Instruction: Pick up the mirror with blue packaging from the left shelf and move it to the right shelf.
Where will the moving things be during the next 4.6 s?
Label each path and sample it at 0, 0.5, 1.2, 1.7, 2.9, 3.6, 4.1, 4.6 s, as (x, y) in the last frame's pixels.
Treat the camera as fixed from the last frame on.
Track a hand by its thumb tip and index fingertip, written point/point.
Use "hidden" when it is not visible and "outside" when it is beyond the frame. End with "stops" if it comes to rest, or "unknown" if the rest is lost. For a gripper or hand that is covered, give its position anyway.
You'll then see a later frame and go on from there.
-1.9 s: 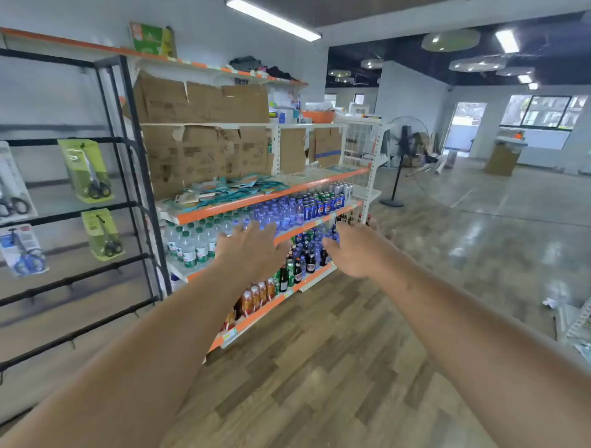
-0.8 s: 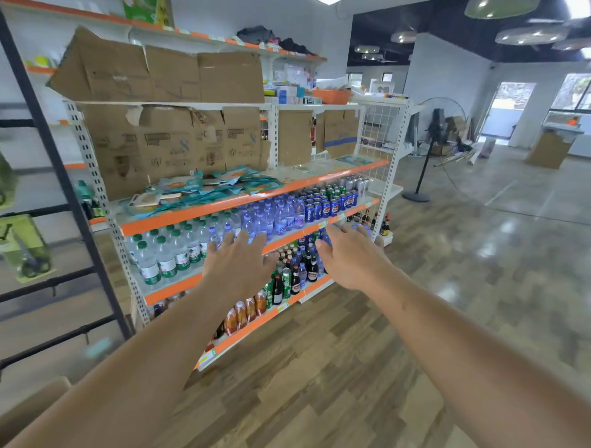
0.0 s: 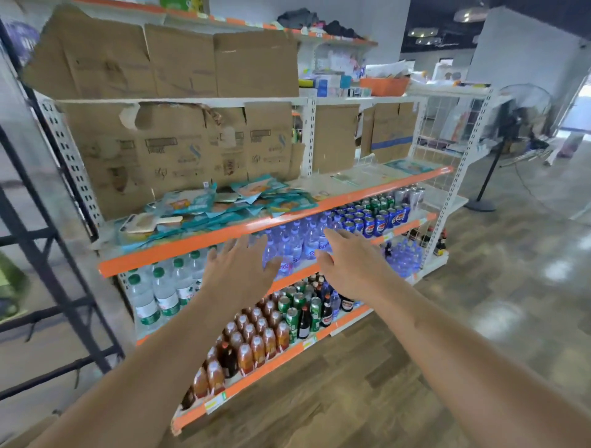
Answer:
orange round mirror in teal-blue packaging: (259, 188) (259, 188) (259, 188) (259, 188) (259, 191) (259, 183) (277, 180) (315, 180)
left hand: (280, 253)/(265, 232) (267, 225)/(251, 212) (224, 201)/(213, 193) (232, 188)/(219, 182) (233, 181)/(234, 186) (233, 169)/(234, 177) (251, 164)/(254, 170) (291, 162)/(293, 166)
right hand: (318, 248)/(327, 228) (302, 217)/(303, 203) (244, 195)/(249, 189) (258, 181)/(260, 176) (280, 189)/(285, 188) (288, 185)/(287, 188) (307, 185)/(304, 188) (344, 189)/(341, 191)

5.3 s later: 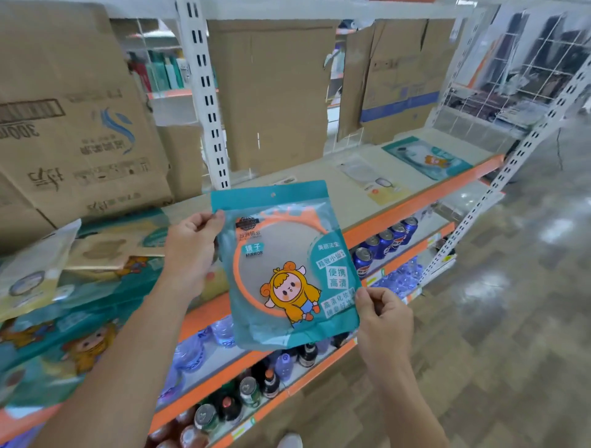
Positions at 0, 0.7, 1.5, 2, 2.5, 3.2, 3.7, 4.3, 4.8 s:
orange round mirror in teal-blue packaging: (284, 265) (349, 221) (423, 200) (427, 176) (425, 171) (420, 168) (419, 169) (413, 165) (413, 165)
left hand: (221, 212)/(227, 221) (303, 181)/(308, 188) (389, 160)/(393, 169) (397, 145)/(399, 151) (394, 148)/(398, 145) (399, 148)/(396, 149) (396, 151)/(395, 154) (402, 153)/(397, 156) (419, 165)/(402, 164)
right hand: (359, 289)/(352, 296) (409, 234)/(404, 238) (482, 208)/(479, 213) (479, 178)/(478, 180) (471, 165)/(469, 167) (464, 155)/(458, 158) (463, 157)/(461, 158) (467, 147)/(461, 147) (437, 151)/(430, 150)

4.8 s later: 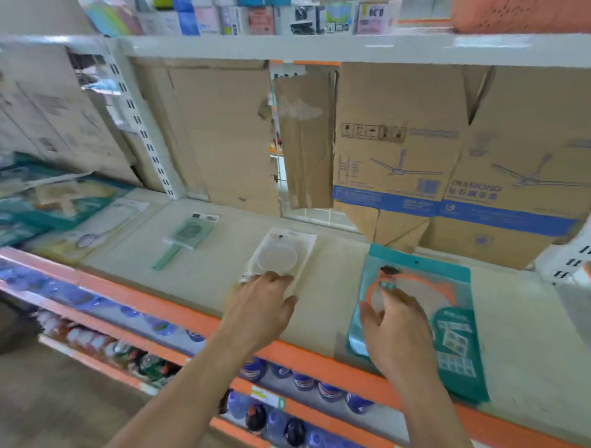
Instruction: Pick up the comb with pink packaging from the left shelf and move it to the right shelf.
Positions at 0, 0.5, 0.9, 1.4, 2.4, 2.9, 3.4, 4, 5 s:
cream paddle comb in pink packaging: (57, 194) (57, 194) (57, 194) (57, 194) (57, 194) (54, 192) (68, 202) (78, 213) (148, 217)
left hand: (295, 295)/(293, 280) (144, 327)/(149, 319) (20, 312)/(45, 295) outside (7, 199)/(9, 188) (24, 186)/(34, 178) (41, 186)/(47, 194) (61, 193)/(67, 197) (153, 194)/(151, 196)
right hand: (363, 303)/(375, 296) (220, 299)/(237, 281) (112, 297)/(143, 283) (63, 284)/(91, 272) (66, 214)/(89, 212) (62, 208)/(78, 211) (77, 220)/(76, 222) (79, 230)/(84, 232) (126, 242)/(122, 247)

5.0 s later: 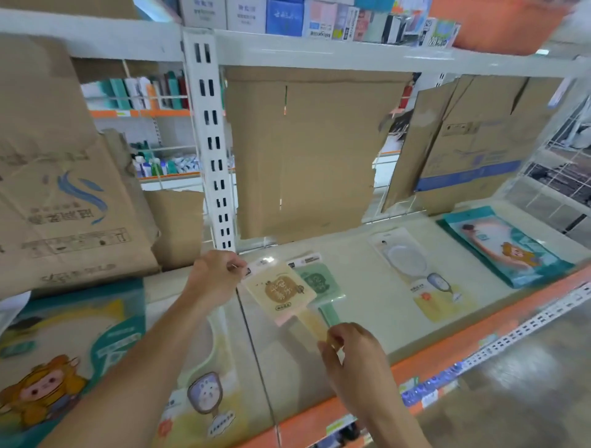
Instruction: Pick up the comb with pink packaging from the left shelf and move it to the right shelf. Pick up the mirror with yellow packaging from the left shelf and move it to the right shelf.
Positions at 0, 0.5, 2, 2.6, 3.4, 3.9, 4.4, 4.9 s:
cream paddle comb in pink packaging: (284, 294) (319, 289) stops
green hand mirror in yellow packaging: (201, 374) (201, 374) (201, 374) (201, 374) (201, 374) (201, 374) (199, 373) (213, 358)
left hand: (242, 265)/(248, 267) (288, 257)/(293, 258) (275, 253)/(284, 264) (104, 283)/(115, 289) outside (163, 307)/(161, 301) (166, 299)/(162, 302) (176, 283)/(173, 285)
right hand: (321, 334)/(329, 342) (343, 338)/(350, 344) (330, 346)/(348, 341) (218, 338)/(227, 313) (50, 416)/(71, 372) (215, 425)/(232, 405) (235, 391)/(233, 395) (264, 378)/(256, 378)

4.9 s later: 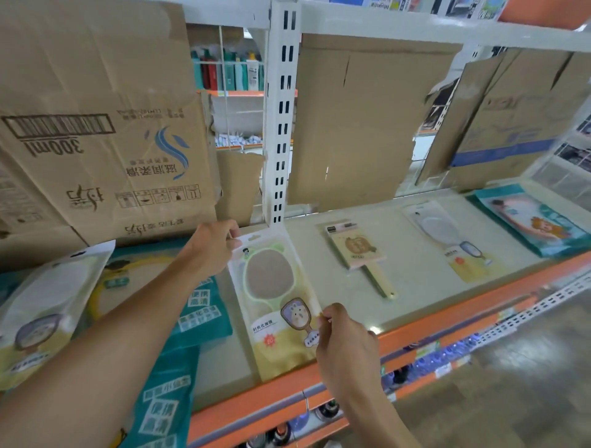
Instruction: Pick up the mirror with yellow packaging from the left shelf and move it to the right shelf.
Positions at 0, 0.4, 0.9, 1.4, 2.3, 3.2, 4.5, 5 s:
green hand mirror in yellow packaging: (277, 300) (309, 296) (382, 268) (433, 254) (449, 246) (439, 233) stops
green hand mirror in yellow packaging: (44, 314) (44, 314) hidden hidden hidden hidden (31, 322) (0, 347)
left hand: (239, 238)/(237, 240) (268, 232)/(269, 233) (337, 214)/(340, 215) (387, 208)/(390, 208) (410, 207)/(408, 210) (391, 197)/(390, 205) outside outside
right hand: (328, 313)/(320, 314) (365, 312)/(353, 311) (438, 279)/(424, 279) (488, 265)/(475, 266) (492, 256)/(489, 259) (456, 251)/(458, 241) (131, 327)/(139, 303) (67, 348)/(56, 369)

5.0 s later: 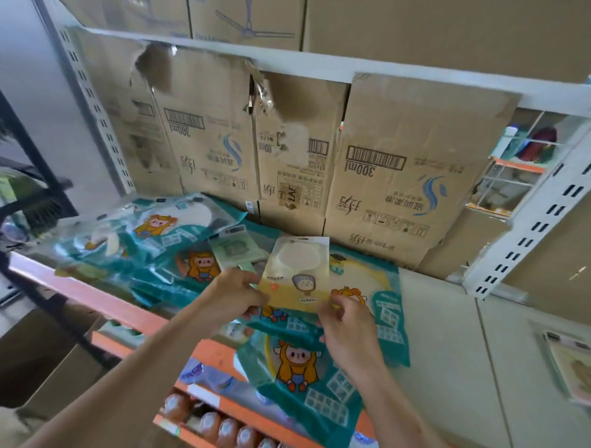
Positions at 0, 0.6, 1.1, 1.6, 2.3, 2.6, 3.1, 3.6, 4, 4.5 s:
green hand mirror in yellow packaging: (297, 274) (336, 333) (358, 367) (485, 443) outside outside outside outside outside outside
left hand: (264, 301)/(262, 286) (291, 279)/(289, 284) (310, 276)/(308, 280) (413, 312)/(408, 309) outside outside outside outside outside outside
right hand: (322, 297)/(318, 306) (390, 378)/(376, 374) (411, 423)/outside outside outside outside outside outside outside outside

